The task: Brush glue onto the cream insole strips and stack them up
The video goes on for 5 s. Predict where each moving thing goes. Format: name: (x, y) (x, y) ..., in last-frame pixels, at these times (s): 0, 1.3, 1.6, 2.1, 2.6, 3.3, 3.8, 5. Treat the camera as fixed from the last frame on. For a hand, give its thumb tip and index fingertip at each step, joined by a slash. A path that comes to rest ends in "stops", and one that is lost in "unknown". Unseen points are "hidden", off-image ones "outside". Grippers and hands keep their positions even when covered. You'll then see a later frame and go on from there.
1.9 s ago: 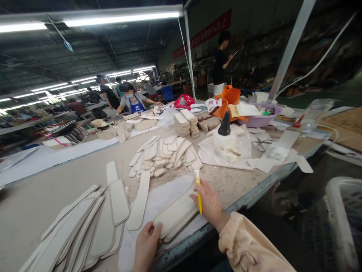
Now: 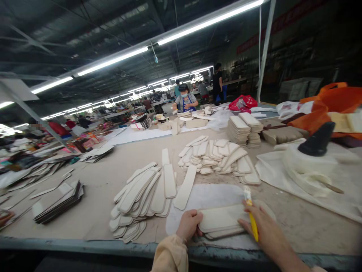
yellow-handled glue brush: (252, 219) (286, 219) (281, 218) (291, 224) (241, 230) (272, 220) (263, 235) (245, 230)
cream insole strip: (225, 218) (170, 179) stops
left hand: (205, 212)/(203, 221) (213, 233)/(208, 211) (213, 231)/(212, 214) (208, 235)/(213, 228) (207, 233)/(211, 231) stops
right hand: (241, 220)/(244, 211) (275, 213)/(275, 205) (272, 215)/(271, 209) (279, 216)/(274, 206) (231, 221)/(226, 226) (261, 210)/(255, 212) (257, 226)/(257, 227) (240, 221)/(238, 230)

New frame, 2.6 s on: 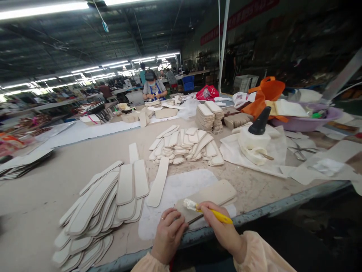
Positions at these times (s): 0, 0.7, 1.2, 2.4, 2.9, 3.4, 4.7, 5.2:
yellow-handled glue brush: (212, 213) (235, 194) (229, 210) (215, 211) (251, 195) (230, 208) (207, 208) (226, 202)
left hand: (183, 224)/(186, 220) (184, 224)/(188, 221) (185, 224)/(187, 221) (185, 224)/(187, 223) (184, 224)/(187, 222) (184, 223)/(187, 223) (184, 225)/(188, 224) (188, 228)/(185, 229)
right hand: (204, 207)/(199, 213) (226, 189)/(222, 191) (225, 203)/(225, 204) (211, 204)/(210, 213) (244, 190)/(241, 190) (223, 202)/(220, 200) (201, 202)/(199, 207) unknown

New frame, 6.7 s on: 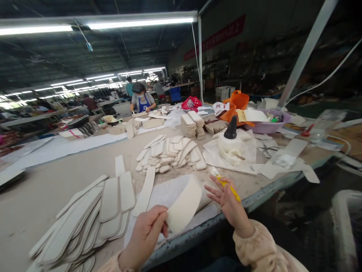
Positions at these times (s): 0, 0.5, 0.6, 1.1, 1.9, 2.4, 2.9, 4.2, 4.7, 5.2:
yellow-handled glue brush: (227, 186) (224, 185) (226, 186) (224, 184) (215, 185) (214, 187) (215, 187) (211, 193) (216, 188) (219, 186)
cream insole strip: (186, 204) (187, 200) (194, 196) (192, 199) (190, 202) (188, 204) stops
left hand: (165, 214)/(169, 222) (167, 205)/(170, 213) (168, 203)/(170, 212) (168, 208)/(166, 217) (168, 209)/(167, 217) (168, 209)/(166, 217) (168, 210)/(165, 218) (168, 209)/(165, 217) (168, 209)/(166, 216) (165, 208)/(164, 203)
right hand: (225, 184)/(222, 182) (218, 183)/(219, 183) (219, 181)/(220, 182) (212, 183)/(220, 181) (207, 185)/(213, 183) (208, 185)/(211, 184) (208, 187)/(211, 185) (204, 198)/(206, 190) (210, 188)/(211, 183) (206, 184)/(212, 181)

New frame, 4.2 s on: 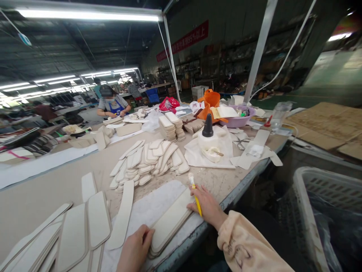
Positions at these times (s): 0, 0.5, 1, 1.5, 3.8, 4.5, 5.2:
yellow-handled glue brush: (196, 199) (200, 192) (202, 191) (186, 168) (181, 178) (202, 172) (179, 215)
cream insole strip: (171, 219) (174, 216) (170, 219) (172, 222) hidden (96, 206) (96, 206)
beige insole backing strip: (175, 225) (177, 223) (168, 226) (170, 231) hidden (94, 208) hidden
left hand: (151, 230)/(149, 241) (151, 230)/(149, 240) (146, 232)/(145, 225) (166, 250)/(177, 243) unknown
right hand: (190, 205)/(190, 197) (195, 193)/(195, 188) (188, 192)/(195, 187) (174, 176)/(181, 169) (174, 181)/(178, 180) (195, 170)/(192, 171) (172, 212)/(168, 219)

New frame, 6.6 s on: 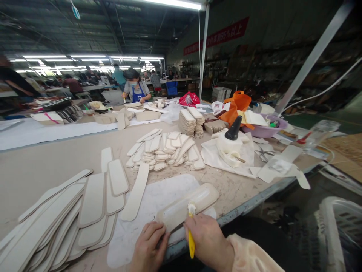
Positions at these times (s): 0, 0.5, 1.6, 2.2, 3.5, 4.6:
yellow-handled glue brush: (191, 233) (190, 214) (233, 193) (210, 202) (199, 207) (238, 192)
cream insole strip: (136, 192) (136, 192) (136, 192) (136, 192) (136, 192) (124, 183)
left hand: (165, 235)/(168, 231) (165, 236)/(169, 233) (167, 234)/(169, 232) (166, 233)/(169, 231) (166, 237)/(170, 235) (126, 194)/(127, 193)
right hand: (189, 228)/(189, 232) (185, 208)/(182, 215) (226, 189)/(222, 191) (208, 201)/(206, 203) (196, 203)/(193, 211) (230, 185)/(224, 179)

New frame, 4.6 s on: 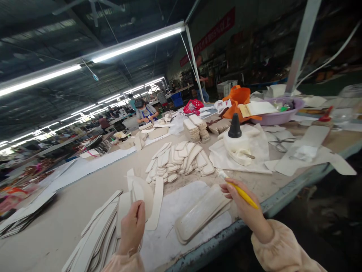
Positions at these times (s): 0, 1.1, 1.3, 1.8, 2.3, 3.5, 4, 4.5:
yellow-handled glue brush: (240, 192) (226, 188) (226, 189) (227, 190) (227, 189) (214, 206) (217, 204) (217, 203)
cream insole strip: (141, 196) (202, 208) (202, 209) (201, 209) (199, 211) stops
left hand: (143, 206)/(145, 205) (172, 215)/(174, 215) (174, 234)/(176, 229) (181, 240)/(185, 230) (182, 240)/(184, 230) unknown
right hand: (229, 186)/(227, 181) (217, 189)/(223, 188) (217, 190)/(222, 188) (218, 190)/(222, 188) (220, 189)/(223, 188) (206, 220)/(207, 204) (211, 212)/(209, 200) (211, 212)/(209, 200)

